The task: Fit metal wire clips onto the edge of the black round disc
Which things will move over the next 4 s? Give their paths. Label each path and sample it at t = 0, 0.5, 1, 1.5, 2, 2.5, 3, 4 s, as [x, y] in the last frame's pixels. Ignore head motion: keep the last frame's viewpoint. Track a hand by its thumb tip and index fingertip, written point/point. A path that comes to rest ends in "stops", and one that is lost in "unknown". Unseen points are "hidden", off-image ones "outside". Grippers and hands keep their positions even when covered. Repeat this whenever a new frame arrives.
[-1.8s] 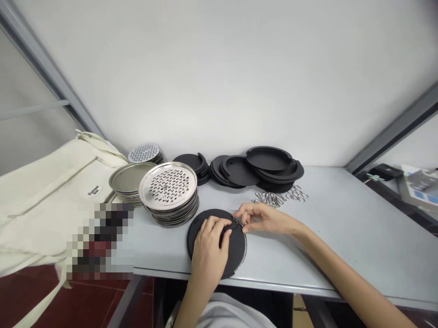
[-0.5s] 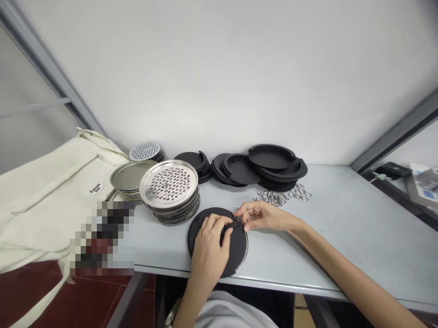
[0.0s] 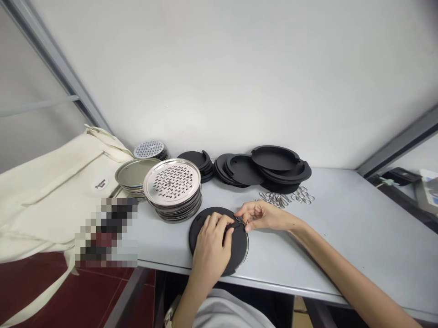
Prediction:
right hand: [248, 232]/[236, 218] [249, 232]/[237, 218] [249, 232]/[236, 218] [249, 232]/[237, 218] [248, 231]/[236, 218] [247, 231]/[238, 220] [246, 232]/[237, 218] [246, 223]/[233, 219]

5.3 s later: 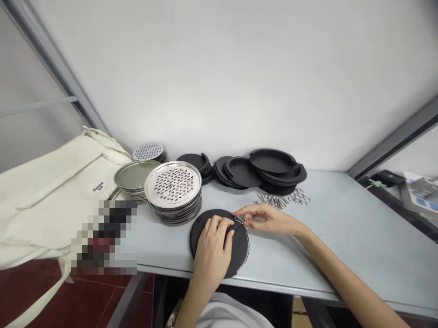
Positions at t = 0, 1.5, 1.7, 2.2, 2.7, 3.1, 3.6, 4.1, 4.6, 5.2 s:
right hand: [246, 224]/[234, 217] [247, 230]/[235, 219] [247, 229]/[235, 220] [246, 231]/[236, 221] [246, 232]/[237, 222] [247, 230]/[236, 221] [248, 226]/[237, 218] [248, 226]/[245, 222] [247, 220]/[249, 223] [247, 223]/[238, 216]

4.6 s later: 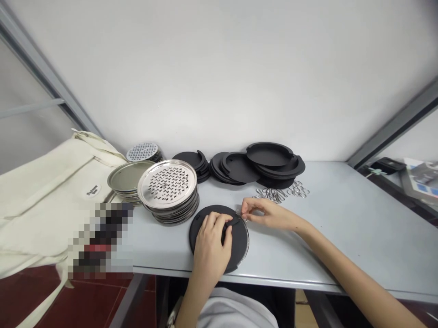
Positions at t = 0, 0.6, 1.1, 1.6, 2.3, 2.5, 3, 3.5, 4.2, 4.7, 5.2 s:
right hand: [245, 216]/[247, 219] [245, 220]/[236, 213] [243, 217]/[234, 214] [242, 220]/[235, 213] [242, 221]/[237, 209] [242, 219]/[239, 212] [242, 216]/[244, 212] [239, 217]/[236, 214] stops

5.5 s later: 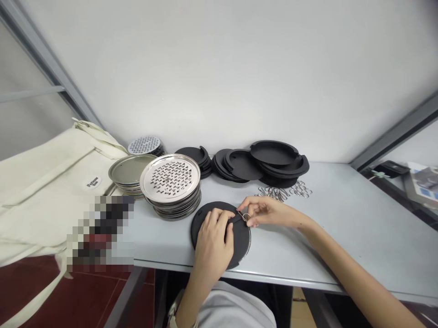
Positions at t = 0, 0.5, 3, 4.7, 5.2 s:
right hand: [249, 224]/[239, 213] [250, 225]/[242, 210] [246, 208]/[247, 212] [242, 207]/[240, 208] [241, 208]/[240, 209]

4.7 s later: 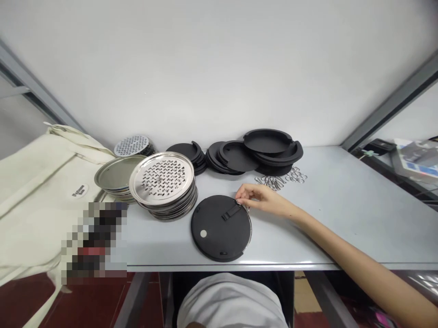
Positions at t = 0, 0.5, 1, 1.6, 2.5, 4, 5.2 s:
metal wire clip: [242, 203] [242, 204] [241, 203] [240, 203] [240, 202] [243, 219] [244, 220]
right hand: [240, 201]/[238, 202] [238, 202]/[237, 202] [243, 205]/[235, 195] [239, 201]/[239, 203] [249, 209]/[235, 200] [247, 232]/[242, 218] [247, 230]/[240, 215]

